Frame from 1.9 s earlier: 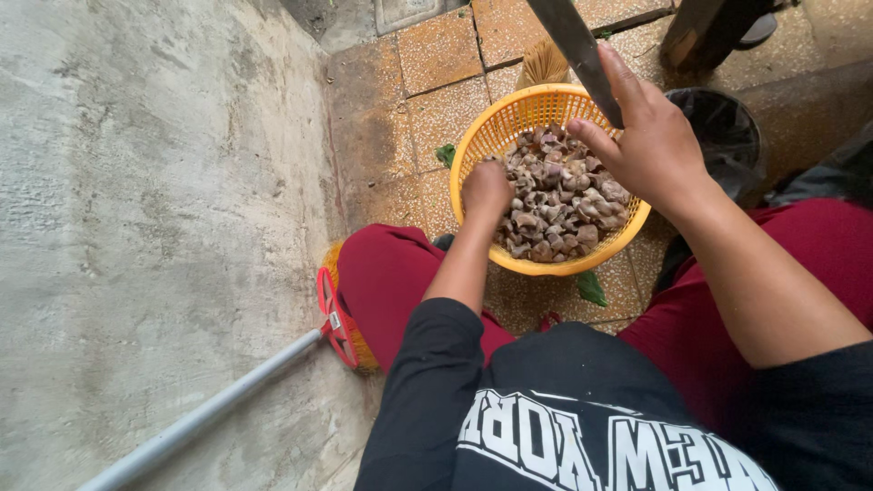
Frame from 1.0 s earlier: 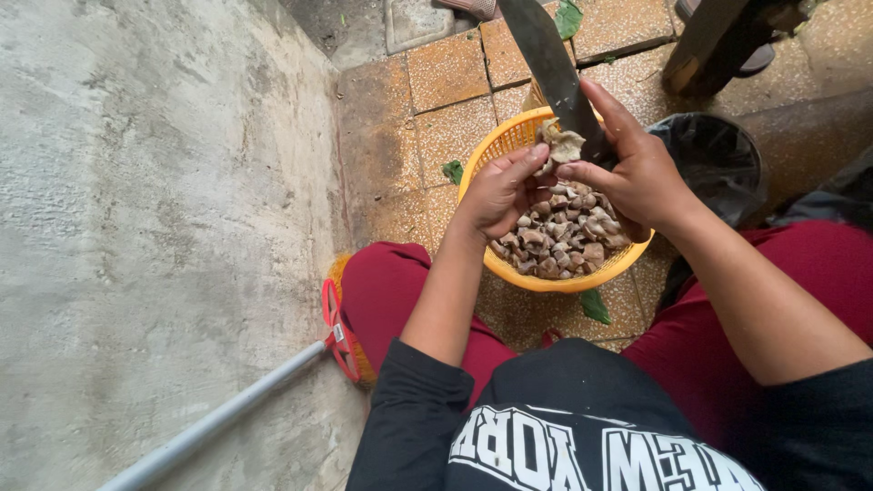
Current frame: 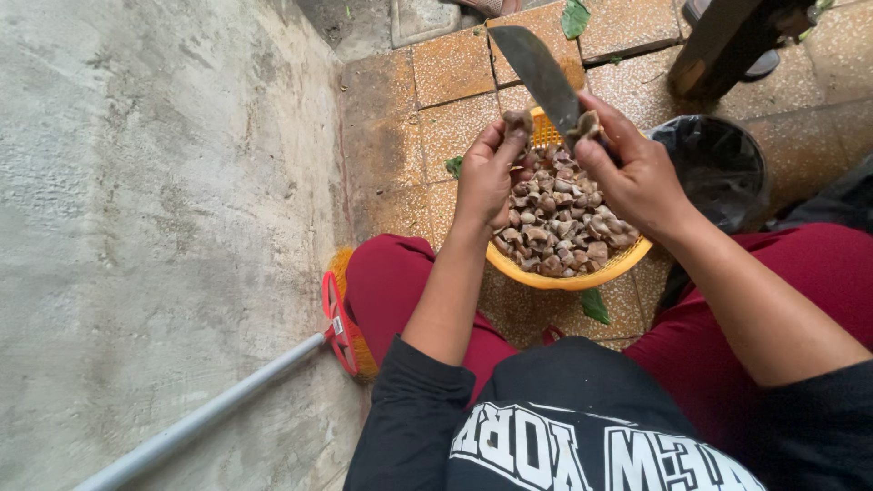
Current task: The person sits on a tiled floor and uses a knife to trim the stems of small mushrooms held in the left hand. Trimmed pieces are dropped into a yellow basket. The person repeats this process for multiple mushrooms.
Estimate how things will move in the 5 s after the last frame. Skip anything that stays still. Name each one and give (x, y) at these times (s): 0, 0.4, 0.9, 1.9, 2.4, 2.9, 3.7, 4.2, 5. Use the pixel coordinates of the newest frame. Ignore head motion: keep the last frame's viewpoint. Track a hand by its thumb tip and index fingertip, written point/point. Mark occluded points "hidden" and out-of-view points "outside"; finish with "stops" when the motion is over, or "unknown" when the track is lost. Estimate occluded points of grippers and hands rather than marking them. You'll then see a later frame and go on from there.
large knife with wooden handle: (562, 112) (594, 108) (592, 101) (681, 40) (605, 91) (610, 95) (582, 86) (576, 93) (626, 84)
pale brown mushroom: (518, 124) (549, 139) (558, 134) (519, 119) (585, 137) (600, 138) (596, 126) (591, 126) hidden
left hand: (520, 130)/(523, 117) (560, 147)/(551, 130) (557, 142)/(564, 131) (512, 133)/(506, 110) (565, 155)/(574, 128) (575, 151)/(585, 121) (570, 133)/(571, 109) (561, 125)/(564, 106) (511, 188)/(523, 180)
right hand: (576, 151)/(582, 95) (568, 154)/(612, 69) (586, 138)/(601, 76) (619, 90)/outside (577, 159)/(611, 58) (586, 156)/(620, 55) (595, 135)/(587, 83) (585, 140)/(579, 84) (621, 124)/(632, 55)

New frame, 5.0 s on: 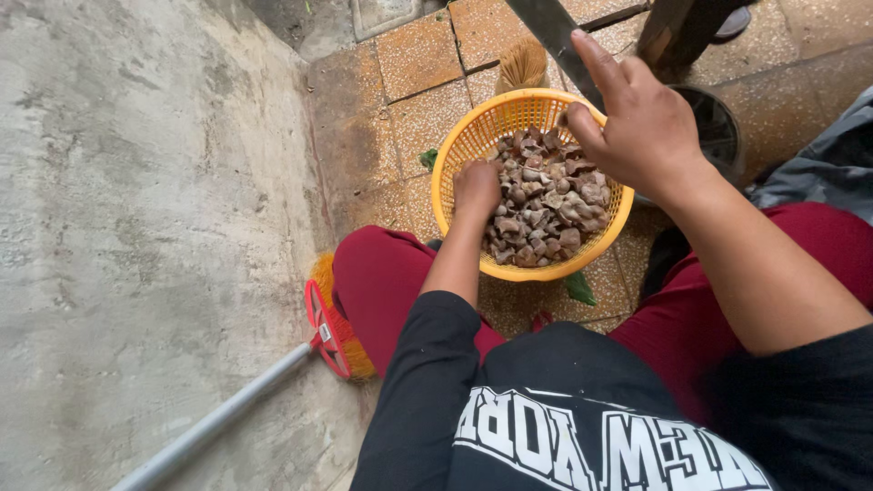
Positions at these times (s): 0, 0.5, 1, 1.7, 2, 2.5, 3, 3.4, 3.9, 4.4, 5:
large knife with wooden handle: (580, 65) (552, 81) (521, 86) (521, 76) (535, 84) (540, 81) (588, 82) (596, 80) (579, 86) (594, 82) (588, 84)
lumpy grey-brown mushroom: hidden (525, 123) (519, 126) (517, 121) (517, 120) (523, 114) (516, 106) (528, 112) (531, 124) (542, 130) (536, 136)
left hand: (488, 179)/(499, 169) (516, 141)/(518, 126) (523, 130)/(465, 83) (520, 135)/(449, 86) (519, 136)/(445, 91) (530, 134)/(518, 106) (519, 133)/(508, 123) (520, 136)/(523, 120) (522, 136)/(527, 123) (541, 144)/(543, 127) (534, 143)/(525, 170)
right hand: (580, 108)/(583, 34) (546, 145)/(555, 48) (538, 143)/(537, 75) (535, 138)/(537, 71) (534, 134)/(573, 55) (539, 115)/(561, 55) (554, 118)/(595, 14) (575, 102)/(580, 27) (549, 133)/(556, 36) (566, 135)/(572, 38) (556, 123)/(578, 35)

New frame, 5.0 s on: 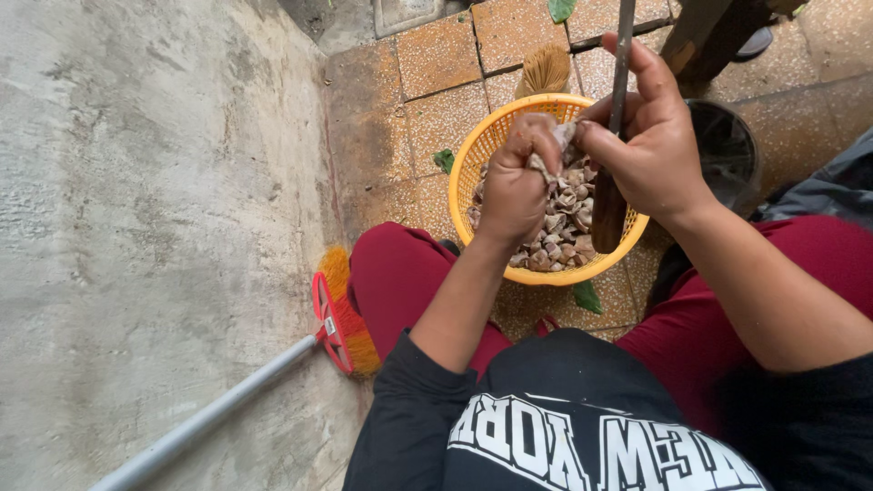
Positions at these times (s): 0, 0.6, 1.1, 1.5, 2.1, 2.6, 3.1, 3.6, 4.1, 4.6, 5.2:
large knife with wooden handle: (619, 93) (669, 70) (720, 59) (680, 77) (628, 90) (593, 96) (586, 91) (573, 101) (558, 113) (597, 91) (584, 92)
lumpy grey-brown mushroom: (562, 142) (605, 115) (637, 119) (604, 107) (578, 141) (578, 146) (580, 139) (571, 132) (576, 130) (572, 136) (583, 135)
left hand: (558, 148)/(549, 175) (16, 222)/(20, 222) (243, 95)/(225, 92) (581, 141)/(579, 102) (565, 156)/(565, 113) (566, 162)/(569, 119) (561, 154)/(564, 117) (563, 150)/(551, 117) (495, 119)/(472, 81) (564, 160)/(562, 132) (569, 163)/(568, 140)
right hand: (583, 129)/(613, 43) (627, 104)/(668, 20) (662, 108)/(720, 10) (628, 104)/(685, 22) (598, 158)/(653, 43) (589, 163)/(626, 73) (585, 159)/(613, 78) (590, 136)/(581, 93) (578, 150)/(574, 110) (570, 159)/(605, 59) (575, 158)/(599, 71)

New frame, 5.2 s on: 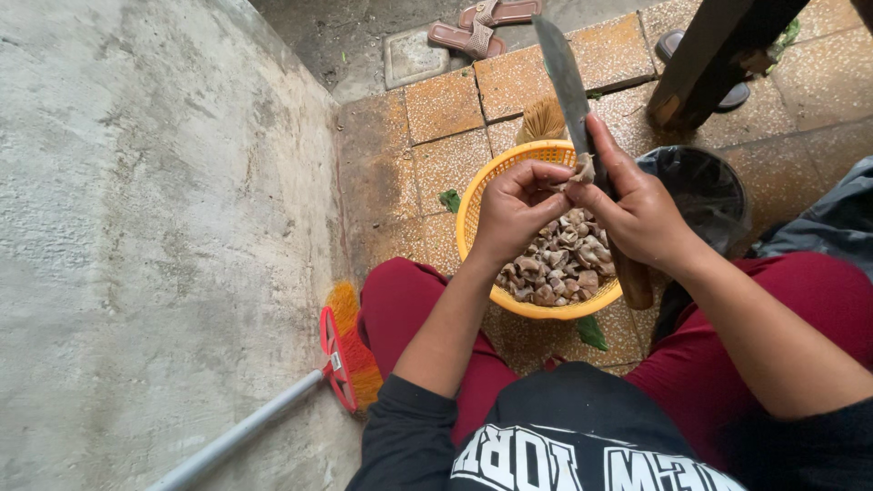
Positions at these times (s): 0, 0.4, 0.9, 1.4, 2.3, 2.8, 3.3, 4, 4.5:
large knife with wooden handle: (581, 134) (563, 140) (582, 121) (636, 118) (604, 142) (584, 136) (558, 167) (572, 151) (571, 146)
lumpy grey-brown mushroom: (581, 172) (575, 166) (541, 165) hidden hidden hidden hidden hidden hidden
cup-shaped brown mushroom: hidden hidden hidden hidden (569, 174) (573, 178) (571, 196) (546, 172) (570, 188)
left hand: (569, 196)/(567, 176) (560, 190)/(556, 176) (530, 182)/(500, 145) (595, 192)/(589, 180) (556, 184)/(570, 155) (557, 191)/(569, 159) (552, 203)/(565, 186) (532, 181)/(544, 156) (542, 191)/(559, 177)
right hand: (575, 192)/(594, 116) (567, 182)/(577, 123) (582, 156)/(586, 91) (655, 150)/(655, 116) (583, 211)/(602, 162) (571, 204)/(575, 160) (572, 214)/(577, 198) (549, 214)/(569, 168) (550, 211)/(565, 165)

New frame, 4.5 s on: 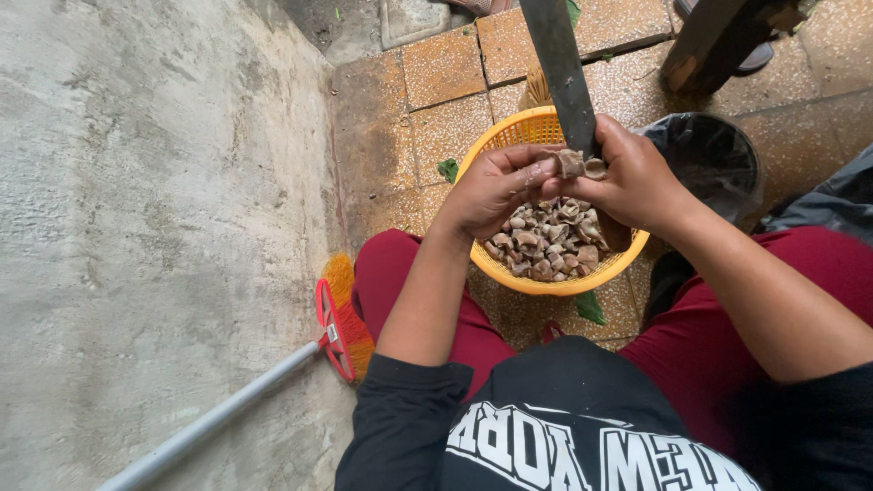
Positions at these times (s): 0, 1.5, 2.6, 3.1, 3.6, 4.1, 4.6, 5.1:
large knife with wooden handle: (576, 117) (550, 108) (711, 69) (630, 91) (578, 106) (556, 113) (579, 105) (559, 110)
cup-shaped brown mushroom: (573, 164) (569, 129) hidden hidden hidden hidden hidden hidden
left hand: (542, 167)/(561, 152) (533, 143)/(547, 131) (597, 165)/(594, 169) (555, 150)/(574, 132) (542, 151)/(563, 133) (531, 147)/(544, 116) (550, 154)/(553, 131) (549, 155)/(550, 135)
right hand: (550, 189)/(568, 139) (549, 144)/(573, 130) (676, 102)/(711, 96) (602, 165)/(648, 113) (563, 168)/(594, 131) (558, 159)/(561, 129) (560, 156)/(564, 147) (552, 150)/(556, 140)

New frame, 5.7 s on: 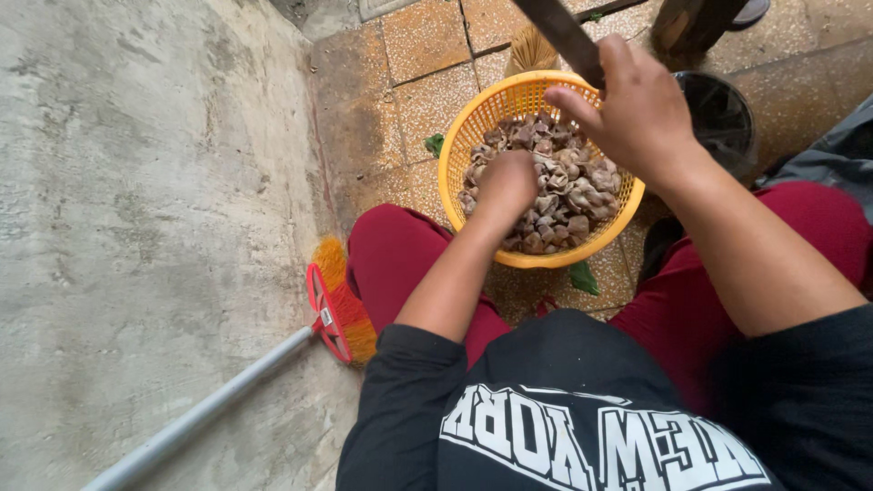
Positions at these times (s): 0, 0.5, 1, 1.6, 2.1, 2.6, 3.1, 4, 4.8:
large knife with wooden handle: (584, 57) (634, 41) (601, 52) (570, 71) (543, 82) (537, 85) (557, 87) (538, 87) (547, 84)
large wrinkled brown mushroom: hidden hidden (554, 107) (541, 129) (540, 139) (540, 137) (542, 149) (533, 122) (552, 111)
left hand: (524, 173)/(528, 173) (581, 189)/(583, 187) (539, 121)/(530, 106) (516, 142)/(547, 87) (520, 145)/(537, 96) (527, 134)/(532, 87) (523, 148)/(541, 108) (505, 113)/(497, 88) (516, 128)/(527, 107)
right hand: (549, 100)/(604, 69) (594, 76)/(649, 54) (602, 84)/(604, 60) (549, 161)/(556, 85) (546, 128)/(545, 114) (554, 107)/(550, 132) (547, 170)/(534, 110) (561, 106)/(560, 145) (531, 126)/(518, 123)

